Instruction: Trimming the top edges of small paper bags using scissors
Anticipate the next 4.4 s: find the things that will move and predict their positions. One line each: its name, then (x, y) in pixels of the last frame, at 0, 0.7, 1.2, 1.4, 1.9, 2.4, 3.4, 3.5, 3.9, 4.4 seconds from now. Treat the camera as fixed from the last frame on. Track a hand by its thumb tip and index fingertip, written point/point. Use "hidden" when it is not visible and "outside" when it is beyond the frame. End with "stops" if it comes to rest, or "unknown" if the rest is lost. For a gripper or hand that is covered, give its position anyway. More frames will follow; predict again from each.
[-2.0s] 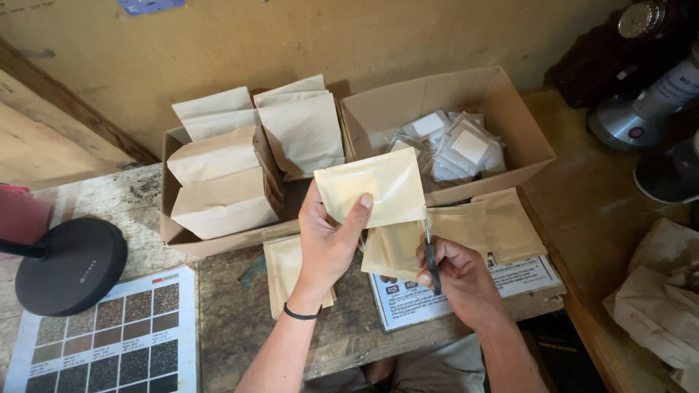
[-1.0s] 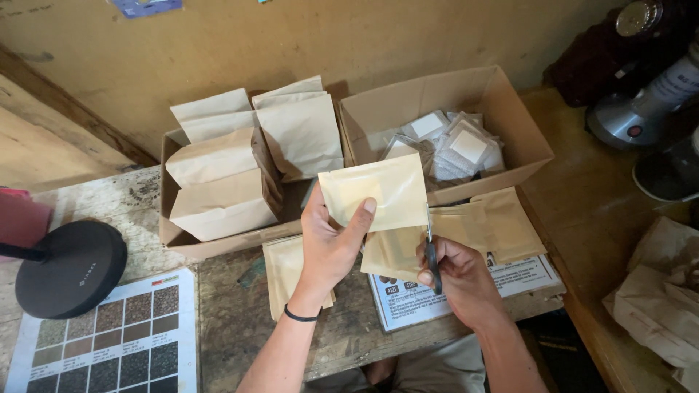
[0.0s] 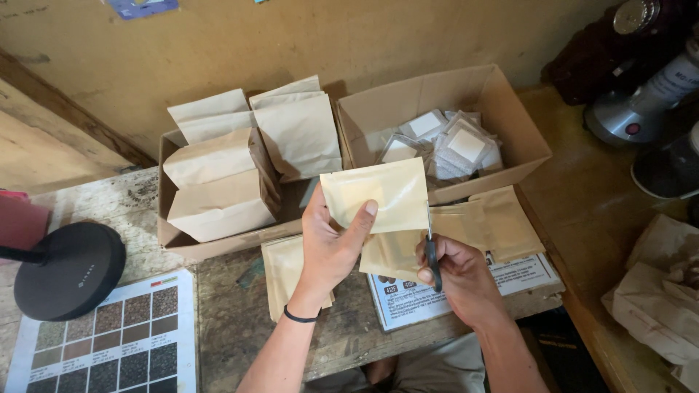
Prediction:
small tan paper pouch: (375, 198) (377, 200) (379, 200) (379, 201) (385, 203) stops
black and green scissors: (431, 252) (433, 251) (436, 251) (437, 250) (437, 249) (437, 248) (437, 244) stops
left hand: (372, 202)/(362, 182) (374, 206)/(365, 183) (375, 207)/(366, 183) (376, 205)/(365, 182) (381, 208)/(371, 184) (381, 208)/(372, 184) (383, 211)/(373, 185) stops

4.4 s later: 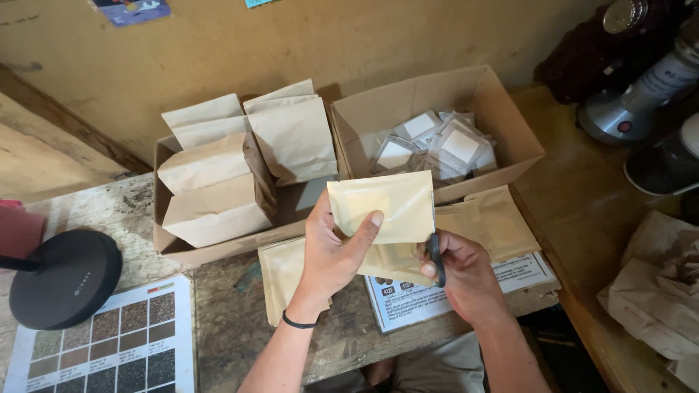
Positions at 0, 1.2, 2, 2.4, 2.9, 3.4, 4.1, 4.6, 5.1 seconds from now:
small tan paper pouch: (381, 209) (385, 211) (387, 211) (387, 212) (390, 214) (392, 216) (357, 187) (365, 191) (393, 212)
black and green scissors: (435, 241) (438, 235) (439, 231) (440, 229) (444, 227) (450, 226) (380, 269) (376, 257) (380, 269)
left hand: (378, 214)/(370, 189) (381, 214)/(369, 192) (383, 214)/(372, 194) (388, 216)/(374, 194) (388, 218)/(376, 196) (393, 220)/(379, 198) (340, 196)/(336, 172) (345, 190)/(347, 173) (370, 208)/(377, 198)
right hand: (417, 266)/(433, 266) (416, 258)/(436, 256) (415, 255)/(436, 253) (416, 255)/(439, 253) (416, 251)/(437, 248) (421, 251)/(441, 249) (398, 285)/(408, 278) (389, 269)/(389, 269) (435, 217)/(427, 205)

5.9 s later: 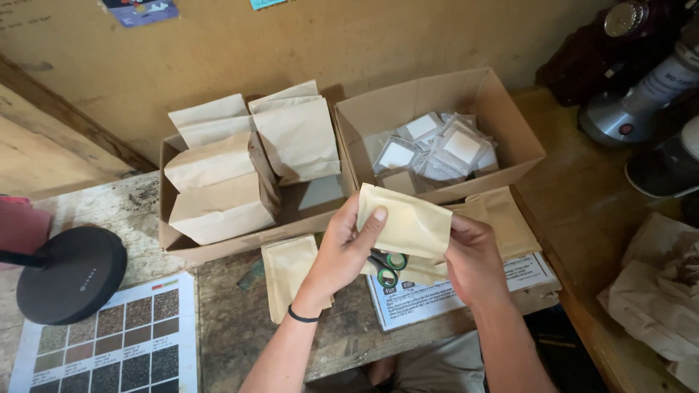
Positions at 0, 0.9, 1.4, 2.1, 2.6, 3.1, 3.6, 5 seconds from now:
small tan paper pouch: (403, 223) (372, 213) (356, 196) (390, 250) (368, 253) (296, 284) (275, 284) (300, 274)
white filter sachet: hidden (434, 224) (468, 147) (463, 154) stops
left hand: (383, 209)/(391, 205) (323, 189)/(346, 209) (310, 183)/(338, 195) (390, 215)/(393, 224) (351, 227)/(345, 233) (260, 270)/(266, 283) (279, 286)/(268, 272) (350, 261)/(348, 257)
right hand: (418, 230)/(418, 211) (425, 229)/(438, 203) (484, 148)/(479, 143) (393, 253)/(406, 250) (379, 263)/(385, 262) (315, 256)/(345, 236) (286, 260)/(296, 250) (386, 274)/(396, 262)

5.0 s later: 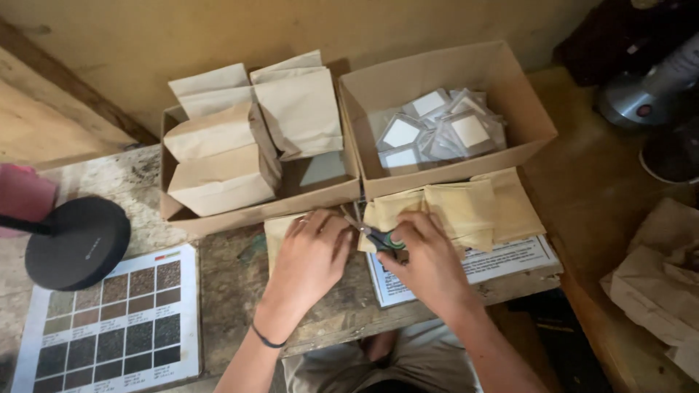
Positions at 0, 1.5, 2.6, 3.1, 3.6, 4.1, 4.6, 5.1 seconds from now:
black and green scissors: (379, 237) (391, 240) (391, 240) (391, 240) (391, 240) (375, 235) (374, 238) (409, 226)
small tan paper pouch: (461, 214) (459, 206) (416, 212) (395, 206) (386, 195) (357, 181) (357, 181) (344, 173)
left hand: (349, 236)/(347, 231) (402, 214)/(408, 209) (393, 230)/(404, 209) (390, 208)/(385, 203) (371, 196)/(371, 204) (339, 170)/(342, 183) (337, 170)/(337, 188) (312, 165)/(327, 171)
right hand: (385, 250)/(395, 238) (494, 193)/(500, 189) (445, 195)/(449, 191) (437, 190)/(435, 195) (423, 195)/(424, 201) (383, 248)/(395, 237) (388, 252)/(391, 242) (419, 250)/(425, 233)

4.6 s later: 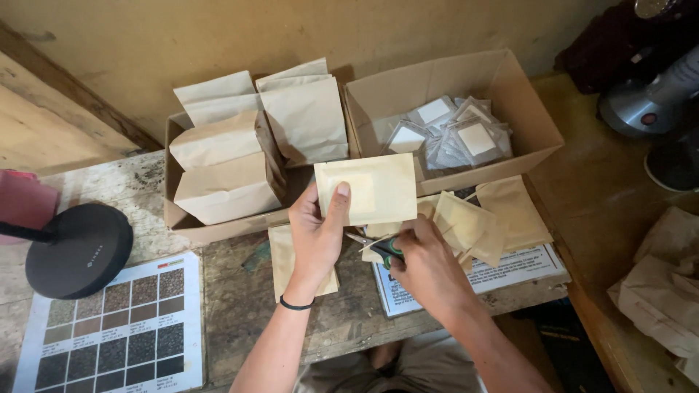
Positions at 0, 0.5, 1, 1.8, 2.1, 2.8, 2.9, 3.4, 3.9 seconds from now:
black and green scissors: (381, 247) (417, 235) (440, 234) (423, 242) stops
small tan paper pouch: (366, 190) (353, 182) (361, 182) (358, 181) (365, 184) stops
left hand: (347, 181)/(348, 199) (323, 175)/(337, 181) (329, 176)/(342, 177) (341, 179)/(336, 177) (349, 182)/(343, 182) (353, 186)/(345, 179) (359, 188)/(345, 175) (363, 194)/(348, 175) (362, 196)/(347, 173)
right hand: (395, 261)/(398, 251) (427, 260)/(433, 242) (431, 268)/(419, 235) (418, 275)/(407, 263) (418, 270)/(410, 260) (418, 269)/(412, 263) (417, 269)/(410, 263) (415, 267)/(409, 261) (417, 266)/(416, 262)

